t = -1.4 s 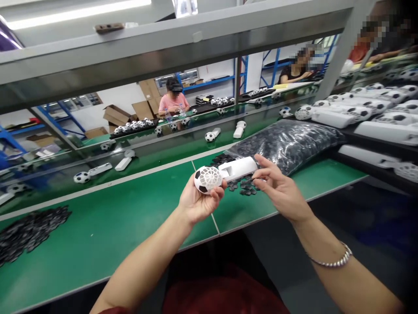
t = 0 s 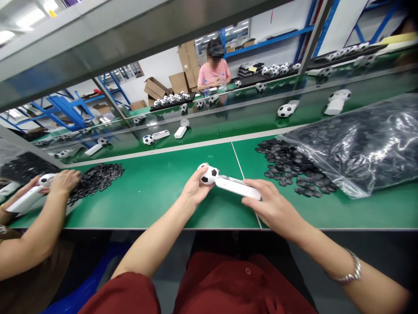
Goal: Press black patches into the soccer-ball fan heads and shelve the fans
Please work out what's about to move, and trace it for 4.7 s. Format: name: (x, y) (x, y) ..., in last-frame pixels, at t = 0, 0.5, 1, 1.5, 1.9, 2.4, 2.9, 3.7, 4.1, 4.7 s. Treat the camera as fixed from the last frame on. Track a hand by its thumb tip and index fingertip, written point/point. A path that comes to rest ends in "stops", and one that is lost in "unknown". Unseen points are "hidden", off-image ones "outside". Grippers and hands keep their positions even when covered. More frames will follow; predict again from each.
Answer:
soccer-ball handheld fan: (229, 182) (214, 184) (225, 175) (219, 190) (223, 175) (224, 171) (224, 171) (228, 172) (230, 172) (233, 172)
soccer-ball handheld fan: (182, 129) (182, 129) (182, 129) (182, 129) (182, 129) (218, 115) (211, 138) (195, 148) stops
black pentagon patch: hidden hidden hidden hidden hidden (246, 179) (252, 171) (236, 169) stops
left hand: (207, 167)/(207, 164) (196, 166)/(206, 147) (201, 148)/(206, 145) (241, 164)/(236, 165) (247, 156)/(243, 150) (225, 127)/(215, 121) (204, 152)/(202, 140) (233, 183)/(234, 155) stops
right hand: (250, 204)/(242, 207) (225, 216)/(225, 220) (236, 206)/(232, 212) (228, 226)/(229, 229) (233, 189)/(233, 193) (246, 177)/(246, 183) (256, 170)/(256, 173) (239, 170)/(240, 172) (239, 169)/(242, 164) (240, 168)/(239, 157)

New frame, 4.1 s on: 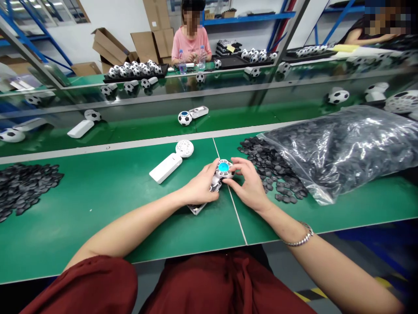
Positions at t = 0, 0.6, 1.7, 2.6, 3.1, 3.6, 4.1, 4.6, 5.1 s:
soccer-ball handheld fan: (215, 182) (219, 181) (201, 155) (318, 111) stops
soccer-ball handheld fan: (172, 161) (172, 161) (172, 161) (174, 160) (210, 186) (212, 184) (215, 181) (211, 181) (208, 177)
black pentagon patch: hidden hidden hidden (261, 180) (248, 186) (219, 187) (222, 185) hidden hidden
left hand: (217, 193)/(219, 158) (219, 193)/(218, 158) (211, 164)/(213, 132) (182, 170)/(180, 147) (210, 196)/(213, 168) (221, 194)/(220, 164) (222, 187)/(220, 166) (206, 185)/(220, 166) (202, 182)/(220, 168)
right hand: (225, 178)/(229, 172) (226, 177)/(225, 162) (245, 177)/(247, 160) (261, 182)/(260, 180) (249, 186)/(248, 186) (226, 187)/(221, 188) (224, 185)/(223, 169) (260, 177)/(257, 180) (250, 180)/(250, 182)

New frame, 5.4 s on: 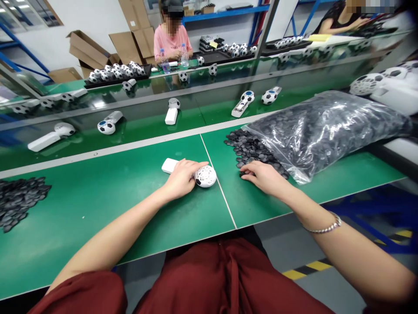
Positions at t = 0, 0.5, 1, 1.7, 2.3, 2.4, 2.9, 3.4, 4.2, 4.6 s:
black pentagon patch: (242, 174) (230, 179) (212, 187) (214, 186) (211, 188) (210, 188) (211, 187) hidden hidden hidden
left hand: (191, 179)/(208, 165) (191, 183)/(209, 168) (215, 197)/(211, 166) (217, 194)/(212, 169) (214, 192)/(211, 169) (213, 191)/(211, 169) (211, 189)/(212, 170) (211, 195)/(215, 174) (209, 200)/(216, 178) (216, 196)/(216, 181)
right hand: (244, 176)/(242, 174) (232, 179)/(230, 179) (216, 186)/(213, 189) (216, 186)/(214, 189) (212, 186)/(213, 188) (212, 187)/(213, 189) (211, 187)/(214, 177) (238, 165)/(237, 165) (217, 187)/(216, 188) (212, 189)/(217, 187)

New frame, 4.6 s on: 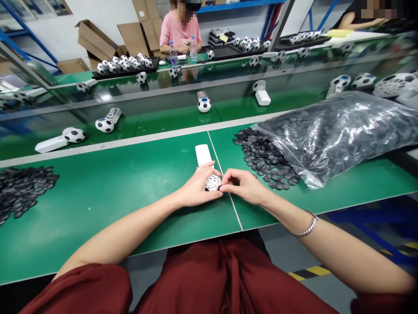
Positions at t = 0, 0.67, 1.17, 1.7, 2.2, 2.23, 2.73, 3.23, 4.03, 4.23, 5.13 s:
soccer-ball handheld fan: (208, 171) (211, 167) (203, 161) (201, 165) (197, 164) (197, 164) (179, 69) (237, 98) stops
soccer-ball handheld fan: (204, 102) (204, 102) (204, 102) (204, 102) (204, 102) (204, 102) (204, 102) (238, 77) (204, 170) (200, 173) (206, 173)
black pentagon patch: hidden hidden (231, 166) (203, 175) (202, 177) (202, 177) hidden hidden hidden hidden hidden
black pentagon patch: hidden hidden hidden hidden hidden hidden hidden hidden hidden (253, 176) (234, 172)
left hand: (222, 195)/(223, 180) (213, 197)/(222, 180) (197, 185)/(206, 167) (198, 185)/(207, 166) (203, 181)/(205, 168) (203, 181)/(204, 168) (196, 117)/(191, 104) (197, 122)/(189, 107) (204, 182)/(206, 170) (202, 185)/(204, 162) (207, 181)/(212, 153)
right hand: (219, 188)/(224, 187) (245, 157)/(246, 157) (233, 166)/(230, 168) (207, 175)/(203, 180) (202, 176)/(206, 171) (201, 176)/(205, 170) (247, 104)/(253, 96) (249, 96)/(255, 90) (251, 171)/(246, 167) (260, 179)/(255, 177) (236, 171)/(232, 172)

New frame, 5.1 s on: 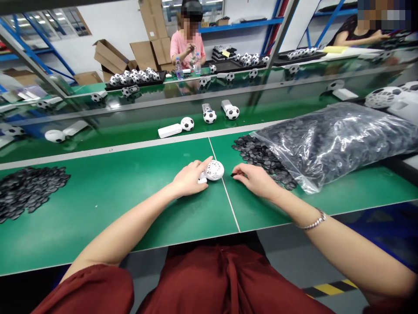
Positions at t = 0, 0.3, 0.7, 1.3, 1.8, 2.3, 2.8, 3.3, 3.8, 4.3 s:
black pentagon patch: (233, 175) (215, 180) (215, 177) (216, 176) hidden hidden hidden hidden hidden hidden
black pentagon patch: hidden hidden hidden hidden hidden (242, 173) (220, 182) (221, 182) (218, 179) (220, 179)
left hand: (207, 184)/(212, 157) (215, 185)/(212, 159) (216, 180)/(213, 159) (215, 177)/(212, 160) (206, 178)/(219, 162) (201, 176)/(220, 163) (224, 190)/(220, 163) (225, 189)/(220, 164) (222, 184)/(220, 165) (224, 184)/(220, 165)
right hand: (235, 175)/(231, 176) (220, 179)/(216, 180) (218, 176)/(219, 177) (218, 176)/(215, 161) (250, 169)/(251, 168) (243, 175)/(240, 173) (223, 180)/(220, 184) (225, 181)/(222, 185) (221, 178)/(216, 166) (222, 177)/(217, 166)

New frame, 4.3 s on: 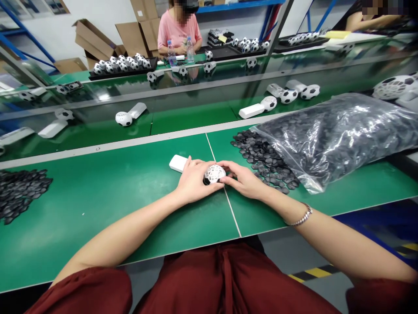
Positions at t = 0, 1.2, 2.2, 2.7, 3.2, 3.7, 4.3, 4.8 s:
soccer-ball handheld fan: (204, 171) (209, 169) (213, 168) (214, 169) (211, 172) (212, 173) (205, 177) (169, 113)
soccer-ball handheld fan: (131, 114) (131, 114) (131, 114) (131, 114) (131, 114) (131, 114) (131, 114) (215, 101)
black pentagon patch: hidden (246, 165) (220, 185) hidden hidden hidden hidden hidden
black pentagon patch: hidden hidden hidden hidden (232, 175) (207, 189) (205, 185) hidden
left hand: (224, 186)/(218, 165) (212, 194)/(223, 173) (222, 191)/(226, 179) (216, 193)/(225, 179) (207, 198)/(210, 174) (209, 196)/(211, 177) (208, 190)/(209, 175) (175, 126)/(169, 111)
right hand: (221, 179)/(216, 166) (250, 166)/(243, 167) (220, 187)/(225, 186) (250, 159)/(251, 160) (235, 175)/(232, 176) (211, 189)/(208, 192) (206, 179)/(211, 177) (215, 108)/(221, 99)

